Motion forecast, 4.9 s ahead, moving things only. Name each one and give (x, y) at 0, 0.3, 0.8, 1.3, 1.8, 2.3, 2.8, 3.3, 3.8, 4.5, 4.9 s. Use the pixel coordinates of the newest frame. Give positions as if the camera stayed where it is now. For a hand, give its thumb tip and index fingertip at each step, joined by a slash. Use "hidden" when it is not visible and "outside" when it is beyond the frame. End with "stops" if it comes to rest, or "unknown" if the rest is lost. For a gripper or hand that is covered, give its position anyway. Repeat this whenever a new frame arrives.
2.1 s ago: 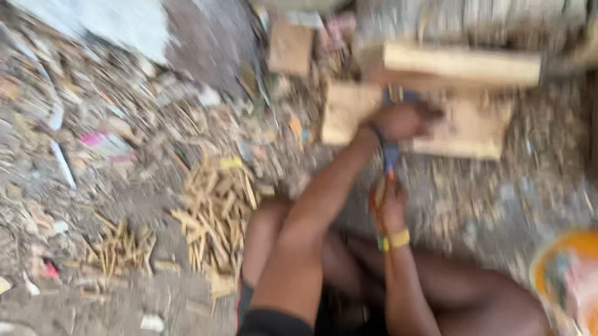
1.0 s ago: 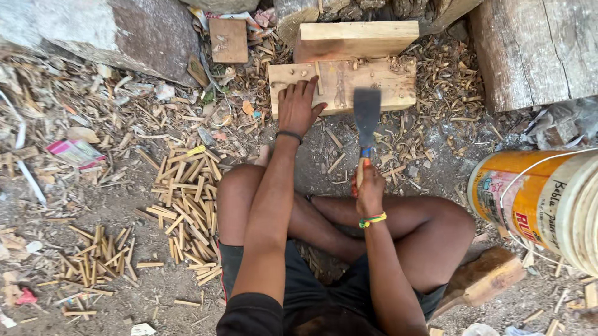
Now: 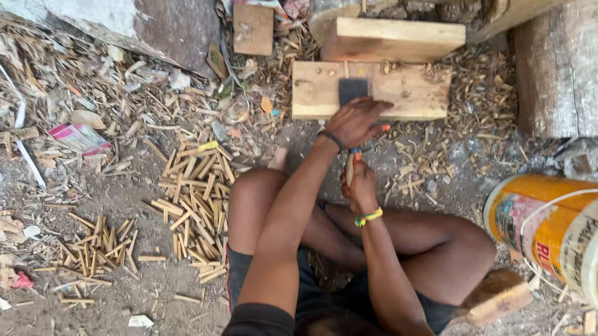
wide-bladed chisel with wooden handle: (353, 138) (353, 134) (348, 127) (420, 165) (396, 162) (372, 164) (359, 162) (357, 142) (355, 119) (418, 153) (364, 159)
short wooden stick: (347, 72) (347, 72) (345, 75) (344, 78) (344, 80) (344, 80) (344, 80) (344, 80) (347, 82) (351, 86) (349, 80)
left hand: (386, 128)/(390, 104) (384, 125)/(388, 100) (380, 116)/(382, 91) (351, 110)/(345, 84) (348, 102)/(338, 84) (397, 151)/(402, 113) (394, 150)/(381, 145) (394, 125)/(382, 124) (393, 97)/(385, 96) (367, 108)/(345, 79) (400, 143)/(391, 132)
right hand: (360, 156)/(347, 170) (360, 151)/(345, 166) (359, 144)/(343, 159) (419, 188)/(398, 192) (397, 183)/(383, 192) (378, 184)/(366, 194) (370, 180)/(357, 192) (361, 162)/(348, 173) (360, 138)/(347, 149) (422, 173)/(402, 183) (372, 177)/(360, 191)

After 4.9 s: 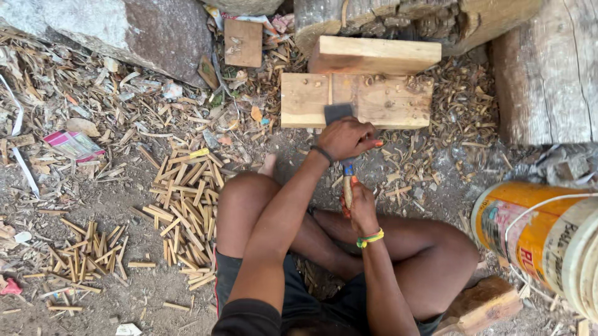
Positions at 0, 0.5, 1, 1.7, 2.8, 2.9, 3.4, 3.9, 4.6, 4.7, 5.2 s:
wide-bladed chisel with wooden handle: (347, 161) (339, 147) (338, 135) (427, 168) (378, 175) (372, 177) (381, 167) (386, 153) (381, 150) stops
short wooden stick: (330, 90) (330, 90) (330, 90) (338, 86) (103, 243) (98, 262) hidden hidden hidden hidden hidden
left hand: (379, 143)/(371, 134) (372, 124)/(362, 122) (373, 116)/(363, 114) (347, 106)/(333, 94) (115, 254)/(107, 258) (112, 268)/(105, 275) (250, 273)/(248, 261) (282, 289)/(279, 268) (281, 277)/(279, 257) (279, 279)/(276, 259) (272, 291)/(269, 270)
right hand: (356, 178)/(344, 192) (346, 165)/(333, 178) (343, 151)/(328, 166) (425, 185)/(405, 188) (374, 183)/(362, 193) (371, 183)/(358, 193) (379, 177)/(369, 188) (382, 173)/(374, 184) (376, 169)/(369, 179) (375, 169)/(368, 179) (376, 166)/(370, 175)

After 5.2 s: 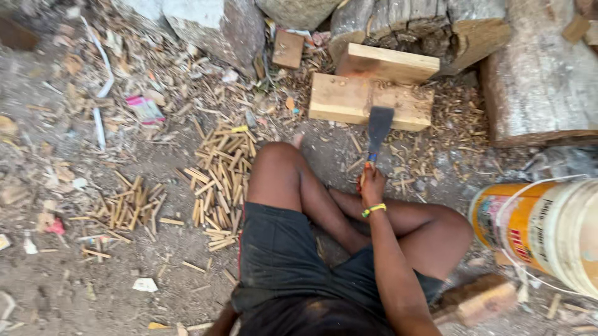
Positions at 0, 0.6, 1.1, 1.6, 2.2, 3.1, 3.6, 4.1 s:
wide-bladed chisel with wooden handle: (375, 149) (366, 151) (361, 154) (360, 152) (360, 154) (364, 158) (359, 161) (356, 151)
left hand: (263, 284)/(263, 266) (252, 285)/(248, 287) (204, 224)/(198, 222) (212, 175)/(204, 173) (216, 168)/(209, 167) (241, 216)/(235, 210) (250, 211)/(240, 207) (342, 111)/(332, 111)
right hand: (369, 165)/(364, 174) (363, 165)/(357, 175) (358, 163)/(353, 173) (358, 164)/(353, 174) (358, 165)/(353, 176) (361, 171)/(353, 181) (354, 174)/(348, 183) (350, 165)/(345, 174)

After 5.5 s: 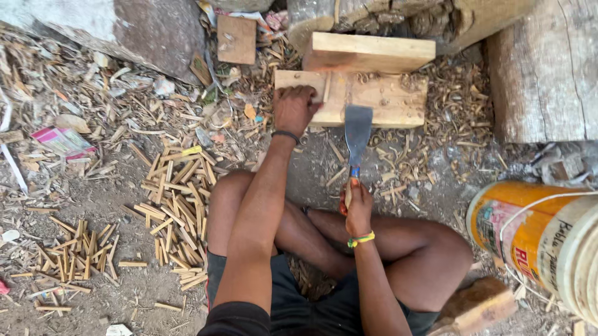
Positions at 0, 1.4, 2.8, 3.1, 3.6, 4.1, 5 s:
wide-bladed chisel with wooden handle: (355, 161) (343, 161) (338, 153) (338, 133) (359, 136) (349, 162) (345, 160)
left hand: (323, 105)/(314, 94) (375, 157)/(372, 142) (367, 135)/(365, 132) (370, 117)/(360, 117) (400, 124)/(392, 119) (380, 155)/(379, 144) (374, 151)/(367, 146)
right hand: (356, 179)/(346, 186) (355, 180)/(338, 189) (346, 170)/(331, 182) (343, 149)/(329, 164) (368, 152)/(347, 161) (361, 178)/(347, 188) (356, 177)/(344, 187)

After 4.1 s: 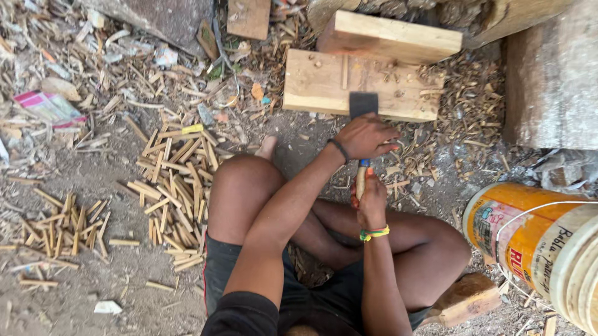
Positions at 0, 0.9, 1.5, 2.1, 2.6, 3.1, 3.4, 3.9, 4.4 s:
wide-bladed chisel with wooden handle: (363, 152) (359, 150) (357, 146) (355, 134) (355, 121) (435, 153) (401, 164) (372, 148) (372, 149)
left hand: (398, 148)/(398, 136) (392, 144)/(384, 138) (390, 134)/(379, 130) (390, 123)/(377, 120) (390, 103)/(380, 105) (348, 112)/(350, 100) (355, 94)/(353, 74) (356, 87)/(355, 73) (350, 87)/(351, 57)
right hand: (373, 169)/(358, 179) (369, 168)/(355, 178) (363, 162)/(349, 176) (360, 151)/(346, 164) (360, 138)/(345, 150) (430, 175)/(407, 176) (390, 182)/(380, 187) (362, 168)/(357, 178) (363, 169)/(358, 178)

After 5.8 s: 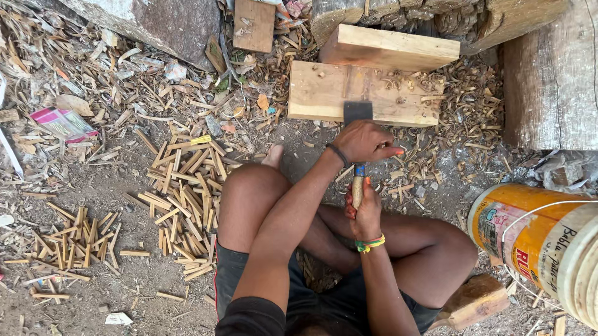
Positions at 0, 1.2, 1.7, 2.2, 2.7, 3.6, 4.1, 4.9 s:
wide-bladed chisel with wooden handle: (359, 159) (351, 151) (348, 142) (353, 121) (414, 161) (380, 163) (375, 166) (352, 159)
left hand: (401, 155)/(385, 149) (387, 134)/(373, 137) (384, 127)/(372, 129) (391, 102)/(381, 103) (352, 109)/(346, 88) (341, 98)/(342, 74) (350, 105)/(340, 73) (390, 152)/(380, 141)
right hand: (371, 179)/(350, 188) (361, 165)/(343, 180) (356, 157)/(338, 171) (361, 138)/(342, 150) (420, 181)/(395, 185) (386, 180)/(368, 189) (381, 185)/(365, 193) (361, 177)/(344, 188)

